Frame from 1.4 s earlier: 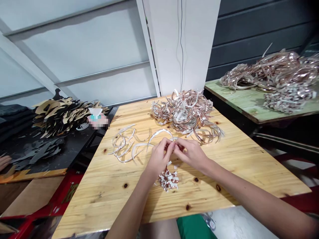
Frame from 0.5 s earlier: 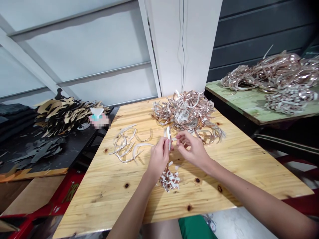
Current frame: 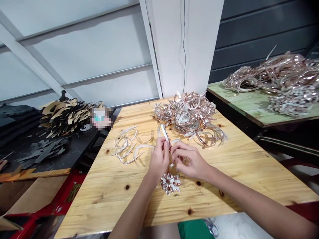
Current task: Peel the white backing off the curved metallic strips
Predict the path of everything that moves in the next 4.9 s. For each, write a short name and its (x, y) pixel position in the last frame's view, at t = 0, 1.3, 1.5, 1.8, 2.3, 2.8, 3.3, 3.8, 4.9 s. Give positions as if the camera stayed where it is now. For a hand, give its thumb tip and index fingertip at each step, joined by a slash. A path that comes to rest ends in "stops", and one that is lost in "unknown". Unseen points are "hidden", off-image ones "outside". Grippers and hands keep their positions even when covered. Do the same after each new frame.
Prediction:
curved metallic strip with white backing: (164, 133) (174, 135) (174, 135) (172, 135) (174, 135) (172, 131) (172, 131) (173, 131) (175, 133)
left hand: (168, 143)/(169, 143) (173, 144)/(172, 146) (173, 144)/(173, 147) (171, 144)/(171, 146) (173, 146)/(171, 145) (171, 145)/(172, 143) (173, 146)/(173, 145) (175, 149)/(177, 147) (174, 148)/(175, 147)
right hand: (177, 162)/(175, 164) (175, 144)/(177, 145) (174, 145)/(176, 146) (175, 145)/(173, 146) (176, 142)/(177, 145) (175, 149)/(174, 151) (177, 147)/(178, 151) (177, 144)/(178, 148) (178, 143)/(178, 145)

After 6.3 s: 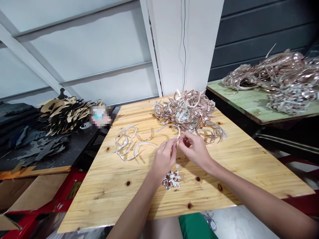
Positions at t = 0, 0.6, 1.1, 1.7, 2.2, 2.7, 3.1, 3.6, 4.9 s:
curved metallic strip with white backing: (178, 131) (176, 130) (178, 134) (179, 134) (180, 134) (179, 134) (178, 132) (176, 130) (168, 143)
left hand: (174, 146)/(178, 141) (175, 145)/(178, 139) (174, 147)/(180, 139) (175, 146)/(180, 141) (173, 144)/(177, 141) (173, 144)/(176, 142) (170, 143)/(173, 142) (169, 141)/(172, 139) (166, 144)/(164, 144)
right hand: (180, 142)/(181, 144) (178, 142)/(177, 142) (180, 142)/(181, 145) (181, 143)/(183, 145) (183, 141)/(183, 143) (183, 139)/(184, 142) (187, 134)/(186, 137) (183, 141)/(179, 138) (170, 165)/(178, 167)

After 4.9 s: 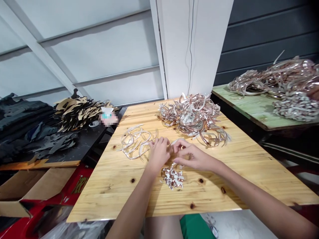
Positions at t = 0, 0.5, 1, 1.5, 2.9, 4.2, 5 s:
curved metallic strip with white backing: (173, 143) (178, 137) (182, 143) (188, 127) (176, 133) (181, 131) (175, 141)
left hand: (171, 145)/(169, 145) (172, 141)/(170, 141) (182, 148)/(180, 131) unknown
right hand: (175, 164)/(183, 167) (184, 142)/(188, 143) (188, 146)/(190, 148) (195, 130)/(195, 129) (187, 141)/(182, 129) (189, 137)/(188, 144) (178, 144)/(176, 134)

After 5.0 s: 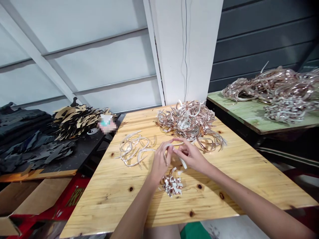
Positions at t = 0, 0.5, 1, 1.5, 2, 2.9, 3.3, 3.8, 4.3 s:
curved metallic strip with white backing: (172, 147) (168, 147) (182, 155) (175, 158) (172, 158) (170, 153) (168, 154) (170, 155) (173, 158)
left hand: (172, 147)/(174, 143) (162, 146)/(164, 137) (175, 152)/(179, 139) (177, 150)/(182, 143) (174, 147)/(178, 141) (177, 147)/(180, 143) (176, 147)/(180, 143) (177, 148)/(181, 143) (179, 147)/(180, 139)
right hand: (176, 150)/(173, 139) (176, 152)/(174, 158) (178, 148)/(180, 157) (179, 153)/(177, 160) (175, 148)/(174, 153) (178, 147)/(176, 150) (179, 148)/(176, 150) stops

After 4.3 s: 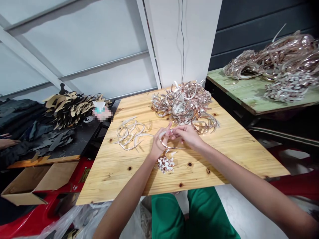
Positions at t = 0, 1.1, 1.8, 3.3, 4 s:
curved metallic strip with white backing: (165, 141) (162, 133) (162, 136) (170, 137) (173, 134)
left hand: (170, 131)/(172, 124) (171, 129)/(175, 130) (172, 130)/(177, 128) (169, 133)/(170, 141) (168, 132)/(172, 138)
right hand: (172, 132)/(170, 132) (173, 132)/(174, 135) (171, 131)/(171, 136) (172, 138)/(172, 141) (180, 133)/(180, 136)

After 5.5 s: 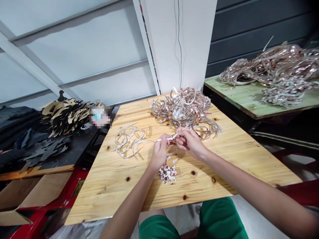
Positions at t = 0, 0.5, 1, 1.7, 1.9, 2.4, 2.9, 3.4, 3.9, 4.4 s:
curved metallic strip with white backing: (170, 138) (170, 142) (175, 141) (171, 132) (167, 134) (165, 143) (168, 145) (172, 140) (175, 145) (177, 141)
left hand: (167, 136)/(169, 144) (171, 139)/(174, 149) (171, 139)/(175, 149) (160, 134)/(164, 142) (160, 137)/(166, 141) (169, 138)/(172, 147) (170, 138)/(174, 148) (168, 137)/(172, 147) (175, 142)/(179, 149) (174, 141)/(177, 148)
right hand: (176, 132)/(180, 136) (176, 137)/(181, 143) (184, 127)/(191, 133) (197, 118)/(198, 123) (181, 125)/(182, 129) (172, 140)/(174, 145) (174, 138)/(176, 143) (184, 127)/(190, 133) (181, 137)/(185, 144) (190, 124)/(197, 130)

